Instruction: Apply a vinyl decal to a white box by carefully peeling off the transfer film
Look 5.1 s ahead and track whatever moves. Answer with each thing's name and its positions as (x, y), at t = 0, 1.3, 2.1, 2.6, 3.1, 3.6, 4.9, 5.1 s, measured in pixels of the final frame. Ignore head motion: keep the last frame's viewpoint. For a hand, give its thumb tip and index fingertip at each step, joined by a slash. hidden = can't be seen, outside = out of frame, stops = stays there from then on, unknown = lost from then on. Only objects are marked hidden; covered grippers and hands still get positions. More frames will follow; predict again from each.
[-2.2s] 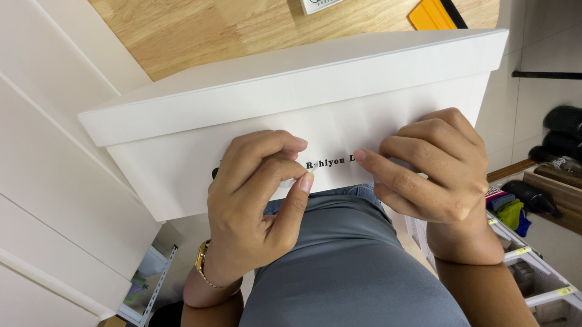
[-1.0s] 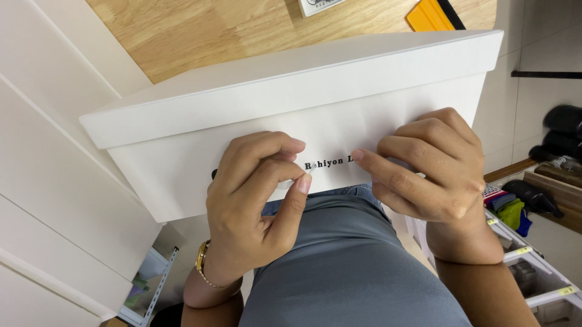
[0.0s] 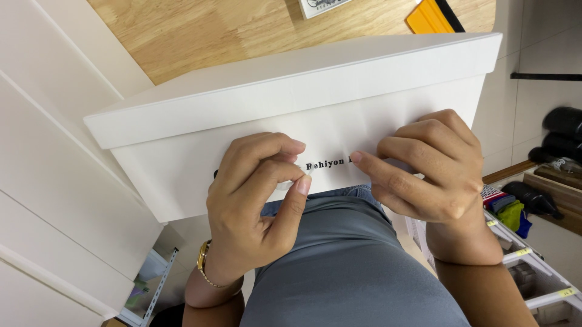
right hand: (384, 153)/(356, 155) (383, 151)/(357, 155) (337, 182)/(325, 167) (336, 178)/(321, 161) (341, 179)/(322, 174) (353, 184)/(338, 175) (348, 190)/(338, 174) (349, 188)/(339, 173)

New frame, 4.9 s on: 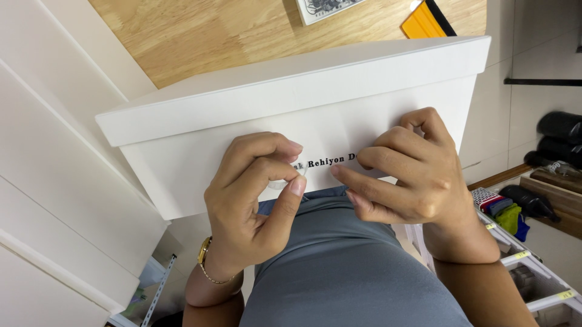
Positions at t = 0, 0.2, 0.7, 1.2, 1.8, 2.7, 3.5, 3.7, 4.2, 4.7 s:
clear transfer film strip: (299, 173) (300, 172) (298, 173) (298, 171) (284, 179) (334, 230) (282, 275) (302, 277) (350, 256) (340, 249)
left hand: (295, 175)/(295, 182) (296, 175)/(295, 182) (293, 174)/(293, 182) (286, 176)/(288, 183) (271, 183)/(277, 187) (330, 280)/(333, 262) (268, 298)/(267, 277) (306, 305)/(282, 300) (345, 305)/(306, 240) (330, 258)/(323, 256)
right hand: (348, 186)/(338, 170) (349, 184)/(338, 170) (348, 182)/(338, 169) (348, 183)/(338, 171) (348, 182)/(339, 170) (337, 246)/(353, 243) (322, 255)/(353, 274) (309, 275)/(321, 304) (354, 266)/(356, 256) (359, 241)/(365, 237)

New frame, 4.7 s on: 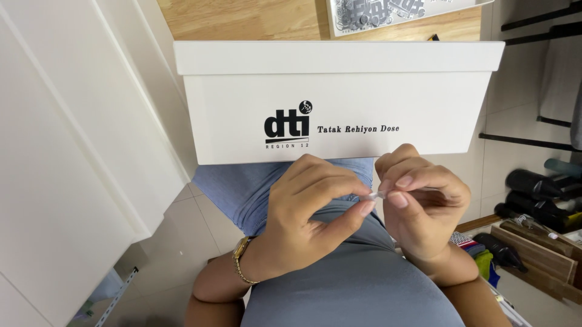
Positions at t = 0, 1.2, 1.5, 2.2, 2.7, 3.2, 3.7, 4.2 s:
clear transfer film strip: (378, 195) (389, 180) (358, 141) (353, 123) stops
left hand: (372, 198)/(366, 195) (357, 168)/(348, 182) (348, 133)/(337, 143) (344, 111)/(331, 131) (340, 111)/(331, 130) stops
right hand: (394, 193)/(399, 189) (376, 187)/(387, 182) (363, 145)/(375, 143) (357, 134)/(370, 129) stops

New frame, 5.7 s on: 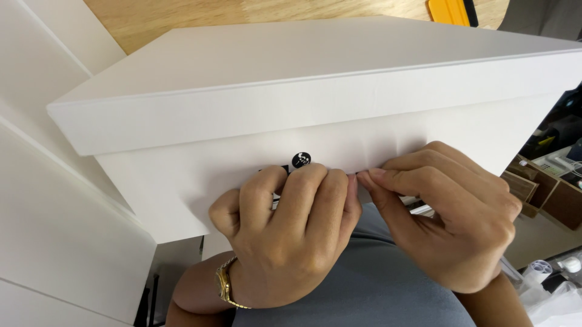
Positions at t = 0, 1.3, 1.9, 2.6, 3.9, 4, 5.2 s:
right hand: (364, 164)/(377, 183) (361, 175)/(375, 182) (372, 179)/(383, 187) (370, 179)/(399, 187) (370, 178)/(383, 184) (374, 173)/(379, 182) (376, 189)/(368, 180)

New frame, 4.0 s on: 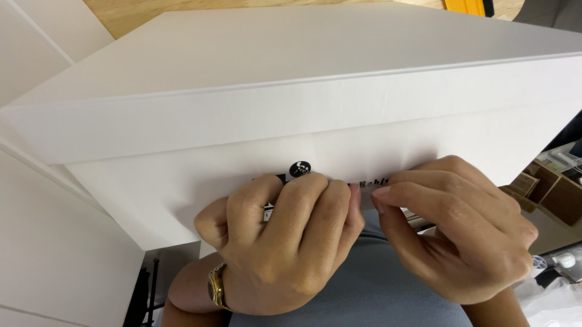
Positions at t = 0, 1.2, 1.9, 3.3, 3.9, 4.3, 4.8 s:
right hand: (377, 182)/(382, 193) (379, 202)/(371, 191) (386, 196)/(370, 195) (372, 188)/(370, 187) stops

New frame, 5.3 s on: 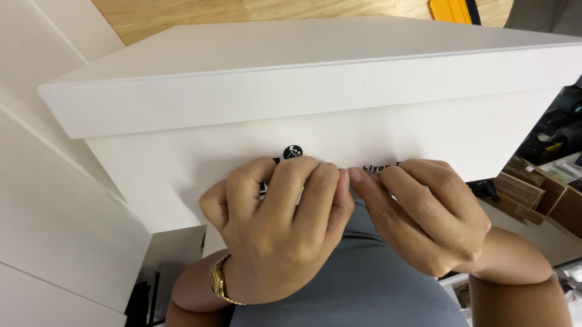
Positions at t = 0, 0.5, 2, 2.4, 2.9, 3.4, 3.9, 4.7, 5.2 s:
clear transfer film strip: (348, 172) (362, 171) (364, 166) (364, 165) (363, 165) (364, 166) (364, 168) (365, 178) (372, 246)
left hand: (333, 162)/(328, 178) (344, 166)/(331, 177) (345, 170)/(351, 181) (344, 171)/(350, 180) (345, 170)/(349, 183) (343, 170)/(349, 183) (343, 170)/(349, 185) (347, 178)/(347, 195) (338, 247)/(340, 261)
right hand: (365, 174)/(361, 173) (382, 178)/(381, 180) (382, 171)/(383, 177) (381, 174)/(383, 178) (380, 176)/(382, 178) (380, 175)/(383, 177) (381, 176)/(383, 180) (378, 182)/(383, 180) (393, 228)/(398, 220)

